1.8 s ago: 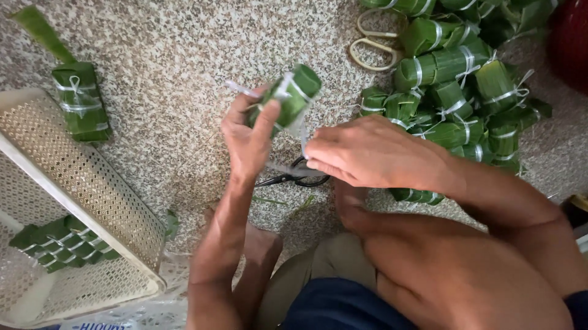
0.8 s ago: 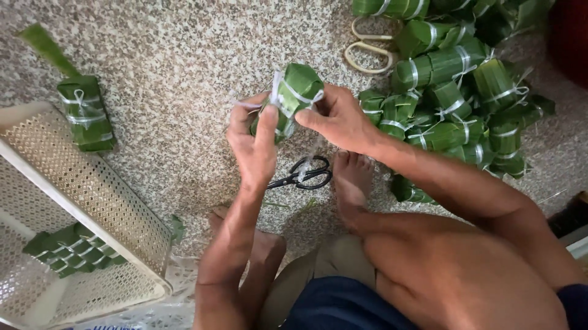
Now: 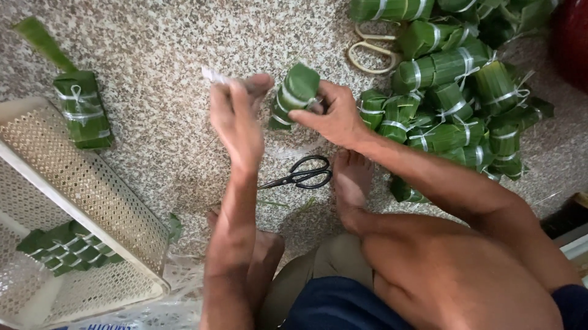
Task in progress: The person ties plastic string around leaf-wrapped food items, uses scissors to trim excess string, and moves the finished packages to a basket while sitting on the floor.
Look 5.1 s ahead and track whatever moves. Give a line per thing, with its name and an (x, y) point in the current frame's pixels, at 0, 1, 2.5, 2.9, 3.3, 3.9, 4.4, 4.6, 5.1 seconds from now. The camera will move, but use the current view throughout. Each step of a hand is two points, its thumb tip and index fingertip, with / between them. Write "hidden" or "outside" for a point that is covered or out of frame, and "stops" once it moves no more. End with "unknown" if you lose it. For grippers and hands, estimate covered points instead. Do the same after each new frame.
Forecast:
green leaf-wrapped package: (294, 96) (294, 85) (292, 82) (295, 86) (293, 89) (303, 93) stops
translucent white plastic string: (221, 79) (276, 88) (280, 120) (304, 112) (287, 130) (294, 133) (296, 135) (303, 124) (321, 109)
left hand: (237, 81)/(249, 82) (267, 84)/(278, 89) (296, 102)/(293, 99) (302, 95)/(298, 101) (295, 100)/(289, 101) (294, 97)/(293, 99) (297, 104)/(298, 104) (306, 97)/(305, 95) (316, 99)/(316, 102)
right hand: (285, 112)/(295, 99) (297, 91)/(310, 103) (306, 105)/(308, 115) (304, 91)/(292, 83) (310, 89)/(319, 91) (323, 87)/(326, 103) (317, 92)/(323, 103) (312, 105)/(326, 108) (329, 93)/(339, 99)

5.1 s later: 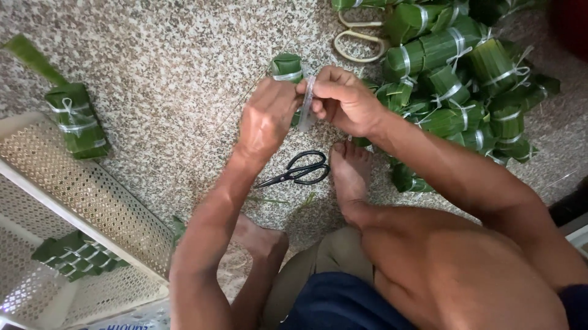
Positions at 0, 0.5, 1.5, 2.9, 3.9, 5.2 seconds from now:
black scissors: (295, 172) (295, 172) (295, 172) (295, 172) (340, 132) (297, 175)
translucent white plastic string: (307, 103) (317, 113) (283, 96) (287, 96) (301, 40) (275, 88)
left hand: (301, 93)/(302, 96) (291, 100)/(292, 101) (277, 99)/(285, 97) (274, 103)/(276, 111) (285, 61)/(284, 68) (308, 157)/(291, 140)
right hand: (313, 86)/(323, 91) (313, 93)/(313, 90) (294, 98)/(300, 100) (310, 84)/(313, 84) (354, 140)/(363, 126) (306, 100)/(298, 104)

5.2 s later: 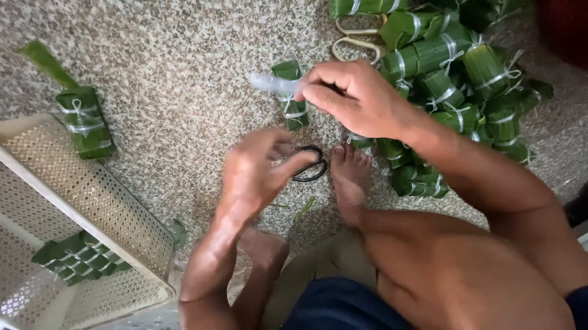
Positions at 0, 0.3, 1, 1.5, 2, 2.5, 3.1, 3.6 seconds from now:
translucent white plastic string: (277, 85) (291, 113) (285, 107) (291, 109) (298, 124) (341, 174) (328, 165) (352, 164)
left hand: (309, 154)/(292, 137) (278, 109)/(280, 102) (275, 115)/(280, 110) (285, 114)/(293, 116) (290, 126)/(296, 123) (297, 124)/(300, 123) (288, 121)/(293, 118) (297, 131)/(303, 131)
right hand: (308, 97)/(299, 101) (309, 116)/(311, 115) (288, 128)/(285, 108) (308, 117)/(307, 122) (313, 125)/(317, 134) (312, 120)/(311, 117) (306, 123)/(304, 119) (310, 140)/(314, 137)

